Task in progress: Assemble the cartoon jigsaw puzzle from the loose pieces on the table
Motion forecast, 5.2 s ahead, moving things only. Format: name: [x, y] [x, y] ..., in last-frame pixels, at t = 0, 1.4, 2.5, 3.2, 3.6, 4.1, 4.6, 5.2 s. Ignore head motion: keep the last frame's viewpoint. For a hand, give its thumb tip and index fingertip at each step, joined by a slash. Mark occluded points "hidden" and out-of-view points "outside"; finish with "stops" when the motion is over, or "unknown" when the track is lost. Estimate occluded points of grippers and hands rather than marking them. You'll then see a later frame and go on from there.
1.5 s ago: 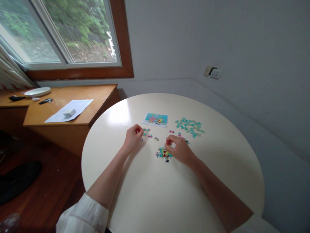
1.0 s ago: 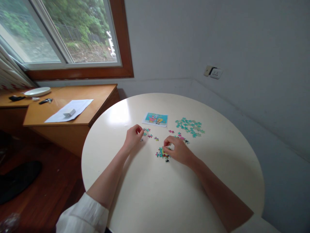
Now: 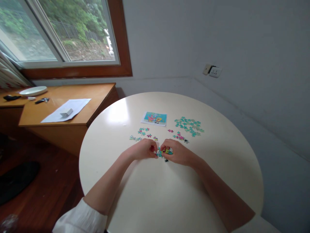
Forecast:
left hand: [156, 158]/[156, 155] [156, 151]/[154, 151] [156, 155]/[156, 152] stops

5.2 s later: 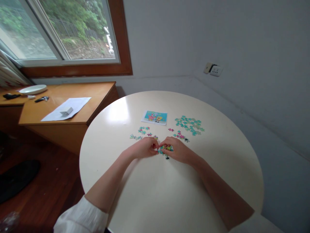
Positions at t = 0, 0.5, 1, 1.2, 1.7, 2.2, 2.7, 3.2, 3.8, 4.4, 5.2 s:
left hand: [156, 153]/[157, 152] [155, 153]/[157, 152] [155, 152]/[157, 152] [156, 153]/[157, 152] [138, 127]/[140, 128] [134, 128]/[139, 128] [134, 129]/[137, 130] [131, 129]/[135, 130] [133, 136]/[133, 133] [130, 136]/[134, 135] [131, 134]/[134, 133]

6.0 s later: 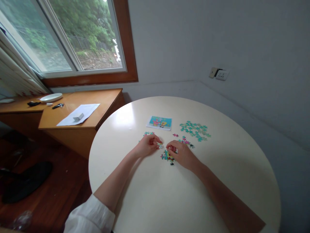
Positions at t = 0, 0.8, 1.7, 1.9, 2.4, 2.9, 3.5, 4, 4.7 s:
pale teal puzzle piece: [160, 144] [163, 147] [164, 148] [164, 148] [163, 149] [163, 149] [162, 151] [159, 150] [159, 150]
left hand: [161, 147]/[160, 144] [158, 149]/[163, 148] [159, 149]/[164, 150] [159, 149]/[164, 149] [158, 150]/[164, 150] [158, 149]/[163, 150] [157, 149]/[162, 150] [139, 130]/[140, 131] [144, 143]/[146, 140]

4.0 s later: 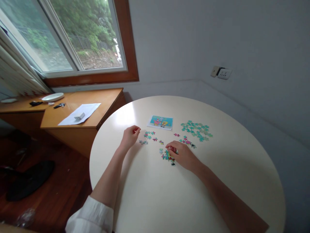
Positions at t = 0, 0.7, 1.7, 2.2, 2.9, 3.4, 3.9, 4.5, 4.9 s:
teal patterned puzzle piece: [145, 142] [145, 142] [147, 142] [151, 141] [161, 148] [161, 149] [160, 146] [159, 149] [159, 150]
left hand: [140, 130]/[141, 131] [145, 143]/[147, 140] [146, 143]/[146, 142] [149, 143]/[149, 142] [163, 149]/[159, 148] [164, 150]/[160, 149] [158, 145]/[158, 146] [156, 148]/[158, 149] [156, 148]/[157, 150]
right hand: [169, 149]/[166, 150] [167, 151]/[164, 149] [165, 154]/[160, 150] [165, 153]/[160, 150] [164, 151]/[161, 146] [163, 152]/[161, 147] [164, 151]/[163, 149] [161, 155]/[160, 152] [160, 155]/[159, 153]

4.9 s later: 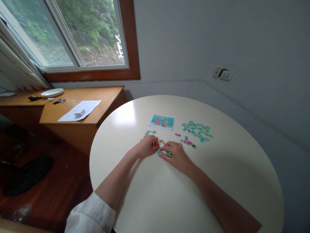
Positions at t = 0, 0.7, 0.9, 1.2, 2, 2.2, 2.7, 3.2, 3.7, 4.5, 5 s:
left hand: [156, 147]/[158, 149] [156, 147]/[157, 149] [156, 147]/[157, 149] [156, 149]/[157, 148] [157, 150]/[157, 148] [156, 150]/[157, 148] [156, 147]/[156, 147] [156, 149]/[156, 150] [156, 150]/[155, 151] [153, 139]/[152, 141] [157, 148]/[157, 146]
right hand: [160, 155]/[160, 152] [161, 154]/[160, 153] [161, 154]/[161, 153] [161, 154]/[161, 154] [168, 152]/[161, 154] [168, 152]/[160, 154] [169, 152]/[160, 153] [169, 152]/[161, 154] [169, 152]/[160, 153] [169, 151]/[160, 151] [165, 152]/[159, 151]

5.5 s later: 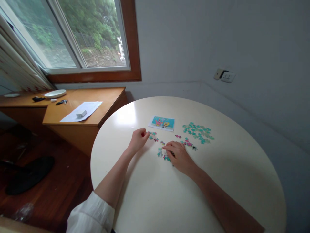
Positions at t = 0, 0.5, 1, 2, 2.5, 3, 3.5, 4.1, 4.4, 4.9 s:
turquoise green puzzle piece: hidden [147, 136] [150, 136] [152, 139] [161, 142] [163, 146] [164, 146] [164, 146] [165, 148] [164, 149]
left hand: [148, 133]/[143, 138] [143, 130]/[143, 133] [149, 139]/[152, 137] [149, 141]/[152, 140] [159, 142]/[158, 142] [165, 147]/[160, 143] [165, 147]/[160, 143] [164, 144]/[159, 142] [159, 148]/[156, 146] [159, 149]/[157, 149]
right hand: [168, 150]/[162, 150] [172, 147]/[166, 147] [172, 147]/[166, 147] [172, 147]/[166, 147] [171, 146]/[165, 144] [166, 148]/[161, 144] [166, 149]/[161, 146] [167, 149]/[162, 145] [167, 150]/[164, 147] [166, 152]/[164, 148]

